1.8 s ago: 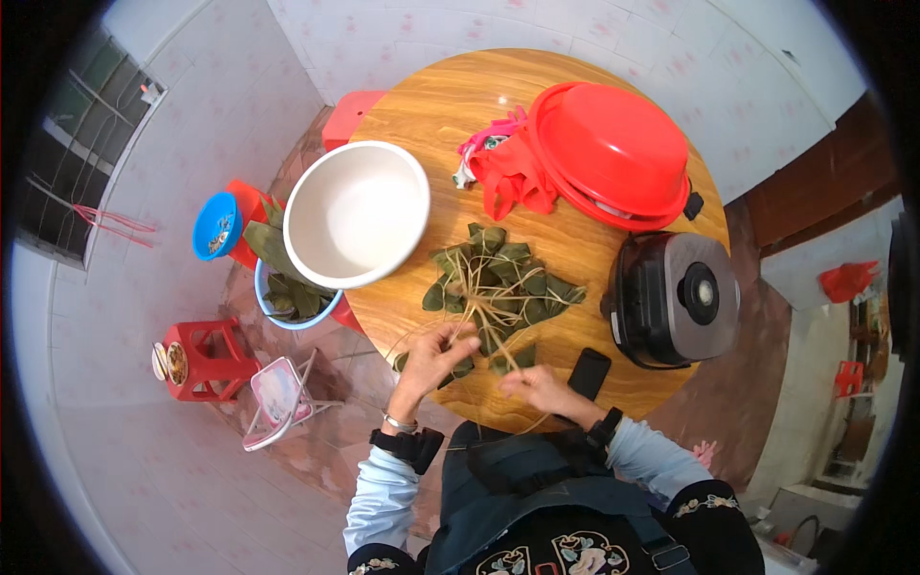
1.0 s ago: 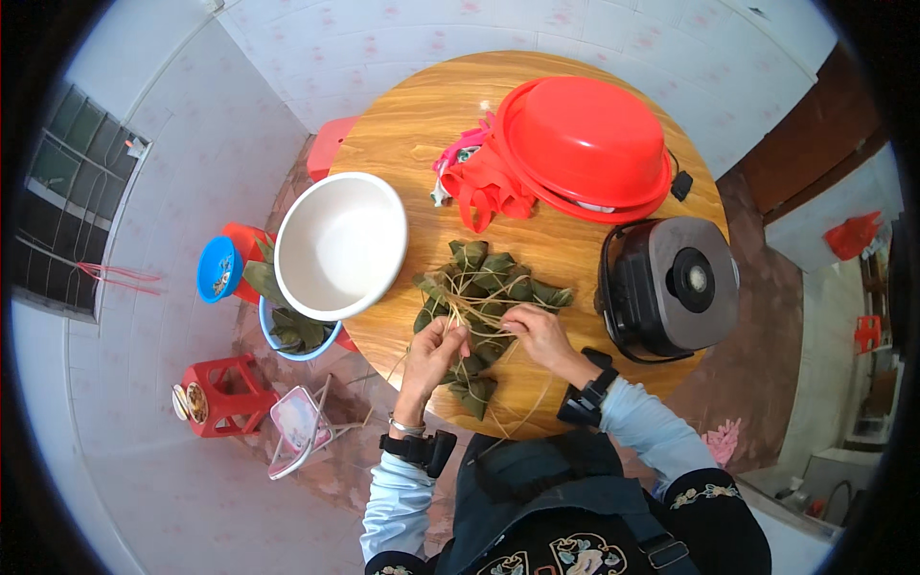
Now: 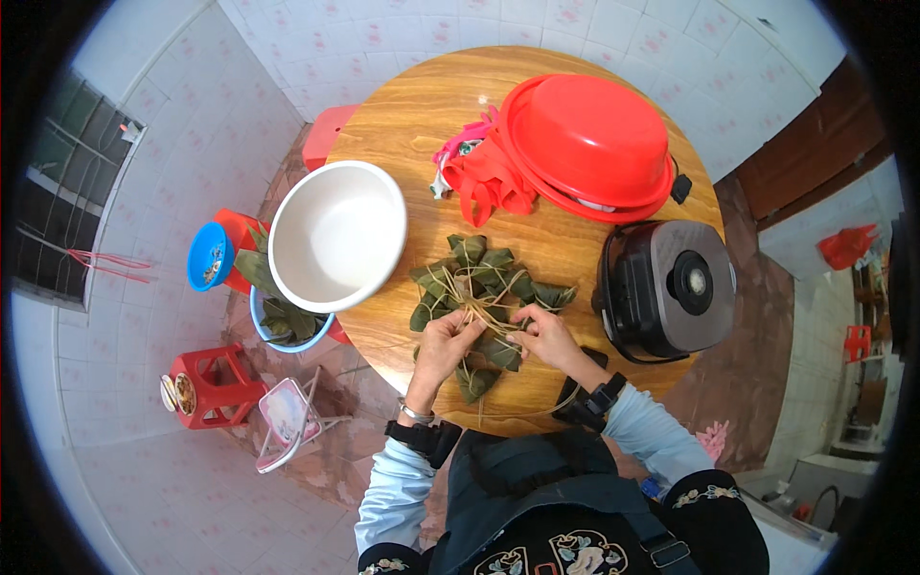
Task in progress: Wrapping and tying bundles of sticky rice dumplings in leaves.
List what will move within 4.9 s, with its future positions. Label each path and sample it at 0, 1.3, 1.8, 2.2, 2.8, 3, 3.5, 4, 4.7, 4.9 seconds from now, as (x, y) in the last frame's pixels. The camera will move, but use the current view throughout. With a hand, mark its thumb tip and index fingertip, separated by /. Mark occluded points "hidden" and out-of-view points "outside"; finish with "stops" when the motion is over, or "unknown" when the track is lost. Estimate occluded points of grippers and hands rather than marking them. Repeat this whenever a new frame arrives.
bunch of leaf-wrapped dumplings tied with straw: (477, 305) (479, 308) (478, 311) (475, 313) (473, 315) (471, 316) (468, 318) (464, 326) (473, 317) (457, 325)
left hand: (482, 320)/(485, 327) (481, 332)/(482, 332) (469, 349)/(460, 340) (485, 345)/(489, 343) (469, 335)/(480, 337) (466, 335)/(476, 336) (448, 329)/(457, 329) (433, 326)/(442, 327) (446, 334)/(453, 332) (460, 344)/(457, 338)
right hand: (513, 335)/(514, 326) (531, 369)/(538, 370) (522, 379)/(521, 379) (516, 370)/(513, 361) (489, 323)/(487, 321) (482, 318)/(487, 314) (502, 318)/(501, 324) (661, 321)/(646, 305) (507, 349)/(504, 337) (468, 308)/(473, 298)

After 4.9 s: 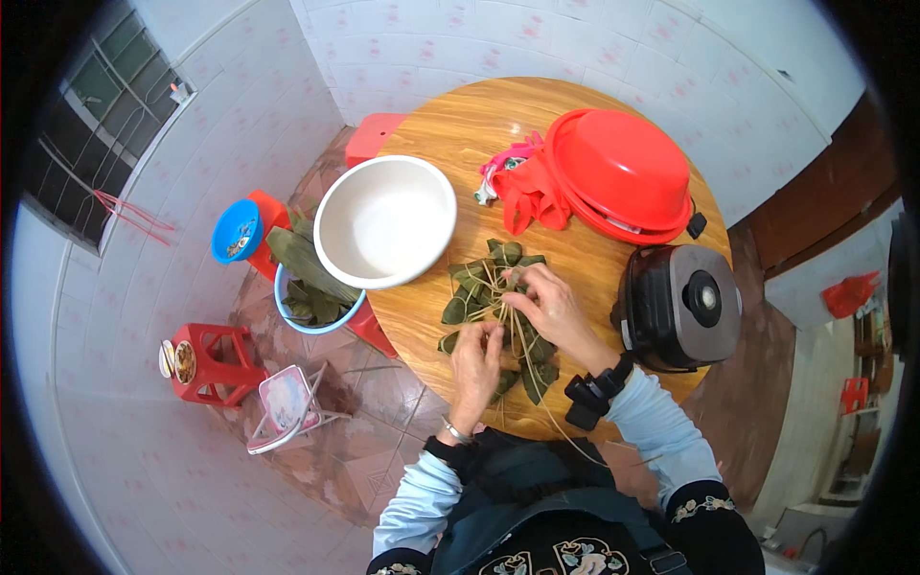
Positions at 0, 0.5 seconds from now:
left hand: (497, 329)/(494, 325) (533, 383)/(544, 382)
right hand: (514, 291)/(517, 284) (543, 235)/(544, 236)

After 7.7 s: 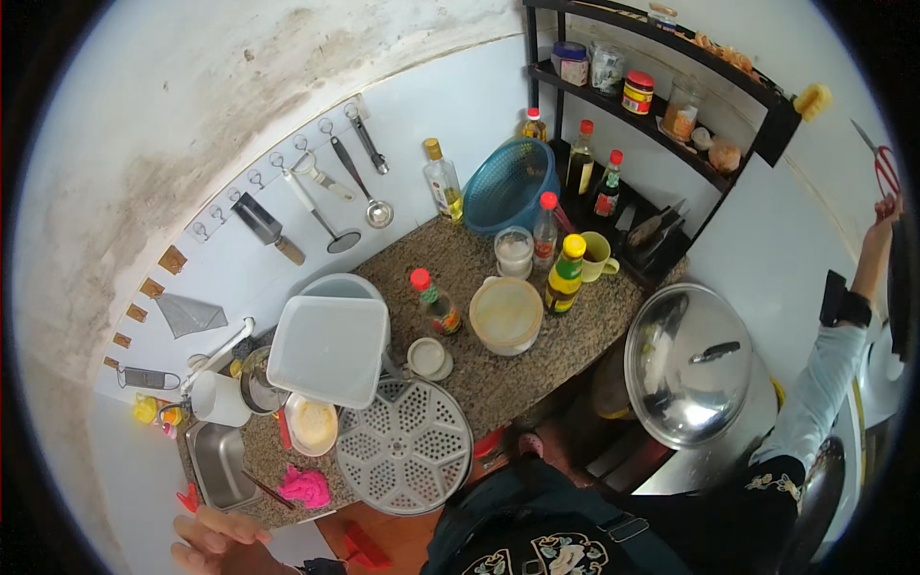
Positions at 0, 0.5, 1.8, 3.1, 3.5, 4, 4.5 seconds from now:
left hand: outside/(197, 552) (304, 535)/(321, 519) unknown

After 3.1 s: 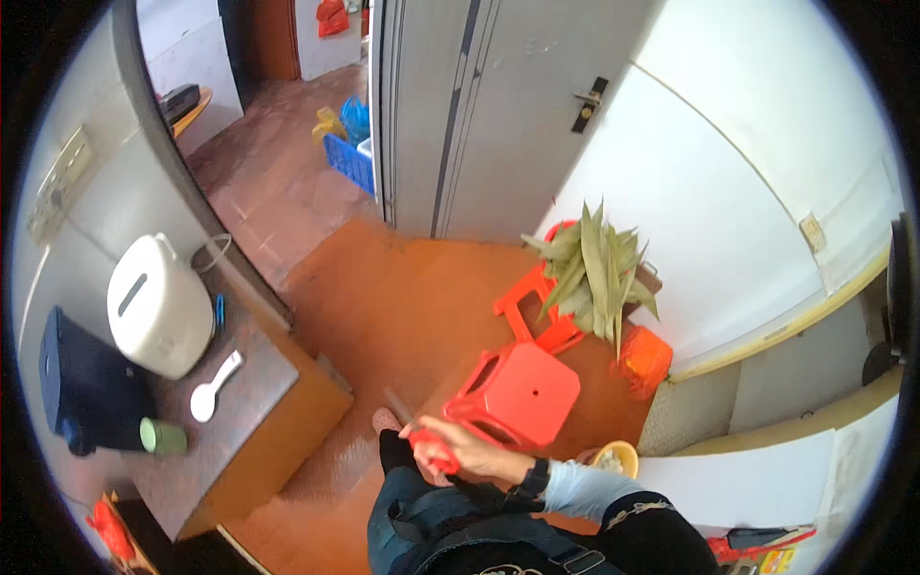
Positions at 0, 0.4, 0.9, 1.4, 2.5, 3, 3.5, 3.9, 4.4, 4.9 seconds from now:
red-handled scissors: (424, 440) (400, 274) (374, 173) (293, 130) hidden (150, 178) (103, 222) (91, 222) (80, 226) (80, 225)
left hand: (134, 364)/(156, 333) (227, 74)/(246, 65) (257, 4)/outside (211, 26)/(208, 20) (130, 99)/(121, 99) (86, 144)/(77, 146) unknown
right hand: (420, 450)/(405, 436) (391, 276)/(385, 272) (374, 167)/(361, 176) (287, 132)/(281, 134) (175, 154)/(168, 158) (150, 178)/(147, 185) (103, 221)/(102, 228) (90, 224)/(89, 230) (79, 227)/(79, 232) (78, 225)/(79, 229)

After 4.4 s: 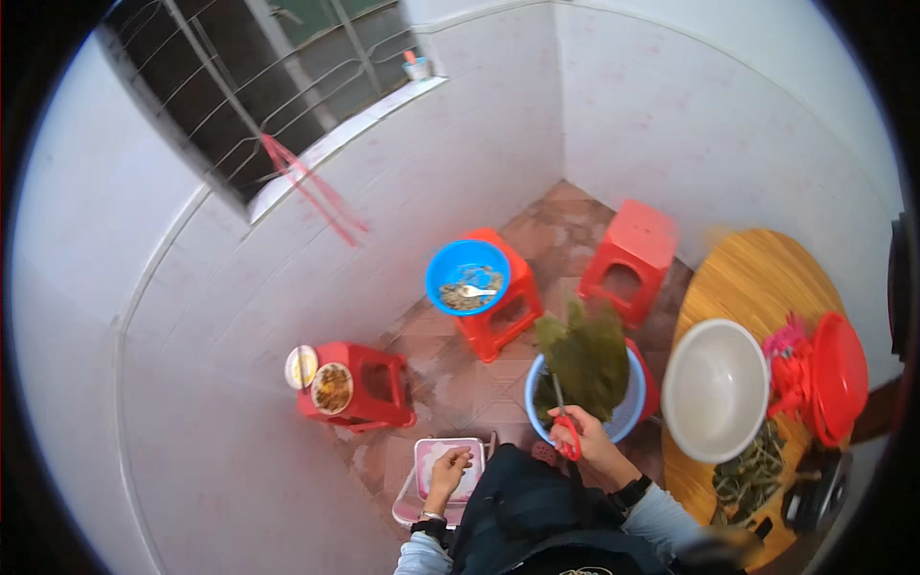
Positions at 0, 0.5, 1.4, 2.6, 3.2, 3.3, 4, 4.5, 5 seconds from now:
red-handled scissors: (565, 423) (575, 406) (644, 524) outside (757, 557) (759, 555) (771, 539) stops
left hand: (466, 454)/(469, 449) (482, 412)/(483, 407) (617, 440)/(622, 437) (764, 479)/(762, 473) (766, 482)/(762, 485) (765, 483)/(761, 485) (754, 490)/(750, 491) (735, 519)/(730, 515) (772, 487)/(773, 480)
right hand: (556, 432)/(552, 415) (568, 411)/(565, 399) (642, 519)/(649, 504) outside/(742, 567) (752, 564)/(753, 549) (754, 560)/(755, 546) (767, 545)/(766, 532) stops

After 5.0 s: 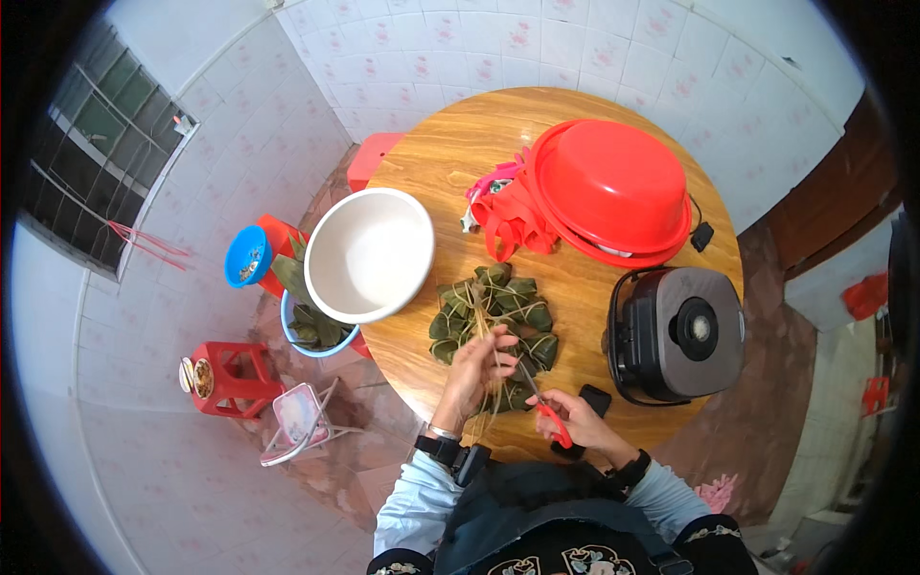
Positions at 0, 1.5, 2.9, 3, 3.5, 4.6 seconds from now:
bunch of leaf-wrapped dumplings tied with straw: (493, 331) (479, 323) (460, 324) (459, 324) (461, 322) (449, 332)
red-handled scissors: (543, 410) (517, 364) (499, 351) (497, 350) (505, 357) (522, 281)
loose straw strand: hidden (465, 412) (370, 427) (369, 427) (366, 417) (342, 356)
left hand: (490, 338)/(502, 330) (479, 349)/(485, 353) (464, 359)/(478, 359) (463, 360)/(478, 360) (455, 366)/(470, 367) (345, 371)/(356, 365)
right hand: (537, 423)/(529, 403) (507, 371)/(496, 360) (484, 351)/(484, 350) (483, 350)/(484, 349) (487, 362)/(493, 360) (499, 291)/(504, 268)

